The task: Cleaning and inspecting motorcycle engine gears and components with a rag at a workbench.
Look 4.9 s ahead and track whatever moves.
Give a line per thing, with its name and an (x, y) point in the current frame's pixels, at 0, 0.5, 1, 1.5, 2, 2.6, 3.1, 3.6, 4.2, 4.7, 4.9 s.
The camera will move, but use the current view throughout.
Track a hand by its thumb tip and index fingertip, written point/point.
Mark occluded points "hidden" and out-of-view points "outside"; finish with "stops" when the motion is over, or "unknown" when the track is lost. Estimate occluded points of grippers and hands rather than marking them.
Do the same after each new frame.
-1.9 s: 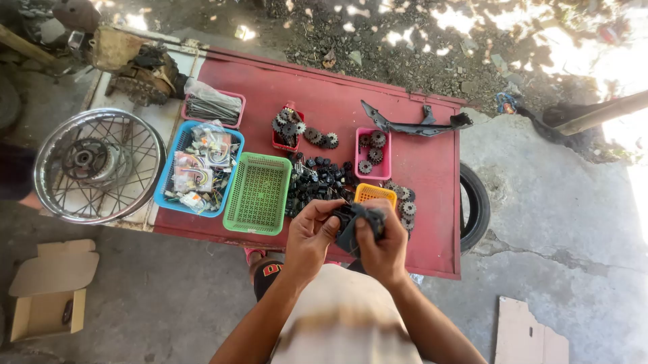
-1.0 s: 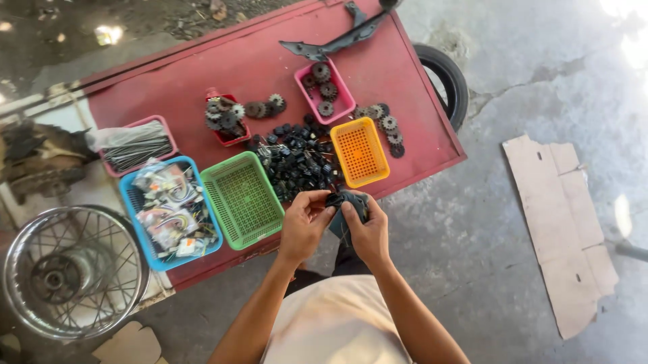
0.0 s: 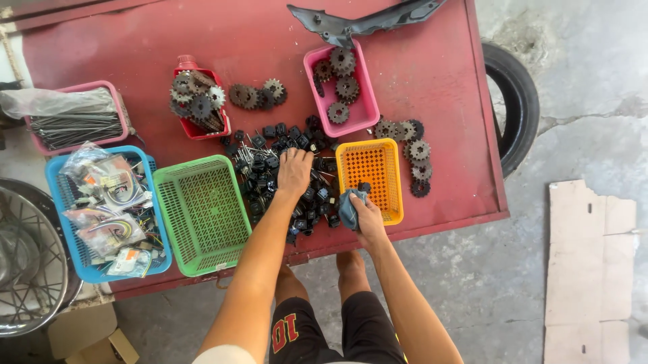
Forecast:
dark blue-grey rag: (349, 207) (315, 238) (259, 363) (326, 346) outside outside outside outside outside outside outside
small black plastic component: hidden (299, 204) (259, 288) (241, 336) outside outside outside outside outside outside outside
left hand: (303, 165)/(311, 155) (300, 217)/(305, 199) (254, 294)/(271, 274) (230, 349)/(240, 306) outside outside outside outside outside outside outside
right hand: (352, 192)/(351, 200) (305, 224)/(306, 210) (244, 352)/(251, 334) (340, 328)/(338, 334) outside outside outside outside outside outside outside

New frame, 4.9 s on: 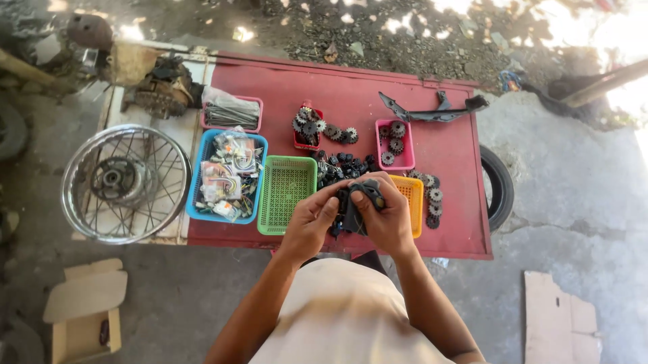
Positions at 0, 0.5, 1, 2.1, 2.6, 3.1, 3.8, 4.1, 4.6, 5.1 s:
dark blue-grey rag: (360, 202) (365, 206) (374, 205) (373, 189) (373, 188) (381, 191) (398, 191) (372, 195) (375, 206) (388, 235)
small black plastic component: (341, 199) (340, 185) (362, 183) (359, 177) (337, 172) (371, 171) (387, 176) (352, 172) (357, 187) (392, 210)
left hand: (335, 199)/(350, 181) (349, 207)/(360, 186) (362, 207)/(369, 178) (349, 192)/(358, 173) (330, 185)/(341, 170) (358, 185)/(369, 171) (367, 186)/(372, 171) (342, 182)/(347, 167) (350, 202)/(354, 189) (377, 229)/(376, 222)
right hand: (352, 192)/(352, 186) (361, 191)/(361, 197) (374, 189)/(371, 196) (369, 178)/(363, 175) (373, 175)/(365, 172) (377, 182)/(377, 171) (389, 193)/(390, 177) (360, 199)/(362, 178) (372, 206)/(372, 197) (391, 228)/(389, 232)

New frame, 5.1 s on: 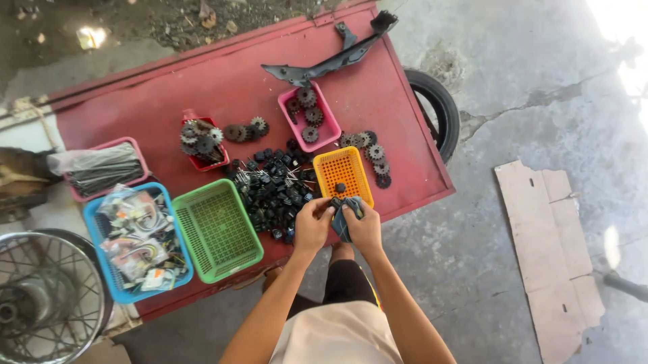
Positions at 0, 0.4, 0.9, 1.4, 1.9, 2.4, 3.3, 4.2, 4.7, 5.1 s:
dark blue-grey rag: (345, 214) (356, 191) (337, 205) (319, 193) (295, 252) (298, 259) (339, 235) (309, 242) (309, 254) (338, 244)
small black plastic component: (333, 204) (341, 173) (342, 160) stops
small black plastic component: hidden hidden hidden (300, 187) (273, 241) (273, 245) (311, 263) (254, 291) (269, 300) (308, 281)
left hand: (333, 209)/(330, 200) (340, 185)/(337, 182) (298, 176)/(286, 177) (314, 190)/(300, 175) (281, 254)/(271, 225) (277, 255)/(270, 228) (325, 254)/(322, 248) (269, 290)/(254, 280) (282, 279)/(282, 277) (314, 275)/(313, 269)
right hand: (346, 206)/(346, 210) (354, 183)/(359, 189) (334, 192)/(331, 198) (305, 186)/(304, 182) (288, 246)/(284, 229) (278, 250)/(282, 231) (329, 229)/(315, 222) (318, 215)/(307, 229) (287, 256)/(294, 247) (319, 247)/(321, 234)

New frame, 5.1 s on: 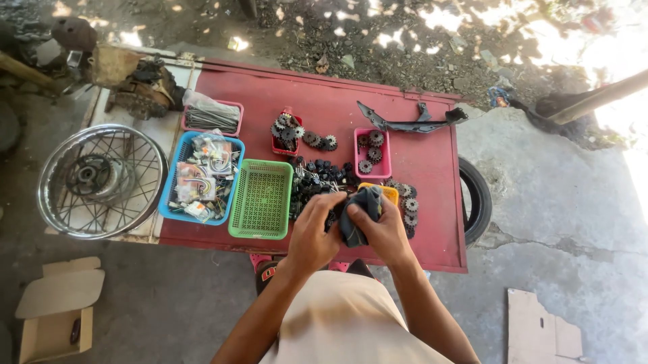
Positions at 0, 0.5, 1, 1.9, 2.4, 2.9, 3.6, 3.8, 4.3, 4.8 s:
dark blue-grey rag: (359, 213) (344, 211) (326, 222) (334, 226) (365, 227) (354, 223) (330, 235) (332, 237) (347, 220) (367, 212)
small black plastic component: (336, 211) (320, 211) (303, 205) (319, 205) (349, 215) (335, 211) (300, 221) (301, 223) (321, 210) (345, 207)
left hand: (338, 218)/(347, 195) (322, 213)/(333, 197) (304, 218)/(309, 194) (323, 217)/(326, 190) (354, 230)/(354, 200) (345, 227)/(342, 195) (317, 238)/(322, 207) (318, 238)/(324, 204) (334, 224)/(339, 189) (353, 213)/(353, 194)
right hand: (347, 208)/(351, 203) (339, 191)/(342, 205) (326, 206)/(327, 216) (337, 204)/(338, 217) (360, 210)/(360, 212) (348, 206)/(347, 206) (340, 217)/(334, 221) (341, 220)/(335, 225) (352, 195)/(349, 211) (353, 205)/(351, 201)

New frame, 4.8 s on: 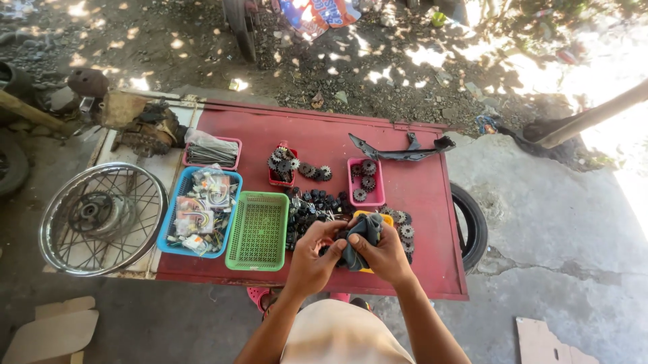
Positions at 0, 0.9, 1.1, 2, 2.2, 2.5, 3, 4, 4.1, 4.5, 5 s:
dark blue-grey rag: (360, 240) (322, 239) (318, 244) (352, 240) (364, 245) (364, 247) (323, 240) (362, 234) (369, 235) (369, 239) (347, 234)
small black plastic component: (339, 236) (311, 232) (308, 233) (336, 230) (348, 238) (349, 240) (313, 230) (349, 226) (354, 227) (355, 229) (332, 228)
left hand: (348, 242)/(347, 223) (305, 228)/(315, 230) (302, 228)/(313, 228) (329, 228)/(340, 227) (341, 240)/(350, 236) (342, 241)/(352, 236) (304, 227)/(318, 227) (346, 230)/(353, 223) (355, 233)/(358, 223) (359, 240)/(357, 226) (330, 239)/(334, 229)
right hand: (346, 234)/(344, 230) (309, 234)/(312, 231) (308, 240)/(311, 233) (337, 239)/(337, 227) (351, 245)/(350, 234) (352, 246)/(349, 235) (310, 237)/(314, 225) (353, 220)/(348, 232) (357, 227)/(354, 226) (363, 234)/(358, 221) (340, 226)/(339, 222)

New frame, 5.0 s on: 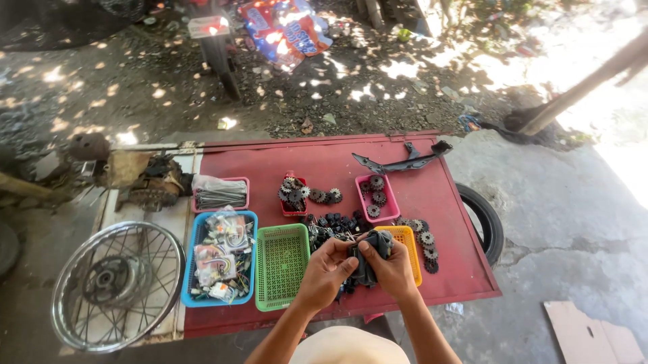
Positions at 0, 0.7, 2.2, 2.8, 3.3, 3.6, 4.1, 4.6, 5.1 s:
dark blue-grey rag: (371, 253) (371, 242) (351, 246) (376, 242) (401, 244) (385, 252) (342, 257) (358, 256) (408, 270)
small black plastic component: (354, 251) (356, 243) (334, 234) (350, 234) (369, 249) (342, 243) (317, 253) (330, 240) (381, 264)
left hand: (356, 262)/(356, 251) (364, 254)/(360, 239) (323, 234)/(340, 220) (345, 239)/(351, 225) (367, 252)/(369, 236) (334, 246)/(339, 228) (318, 264)/(323, 250) (327, 247)/(330, 228) (385, 269)/(378, 261)
right hand: (362, 247)/(359, 243) (369, 227)/(360, 233) (337, 246)/(332, 241) (362, 238)/(356, 227) (388, 235)/(380, 242) (374, 250)/(367, 249) (326, 253)/(324, 252) (341, 251)/(344, 245) (397, 270)/(394, 263)

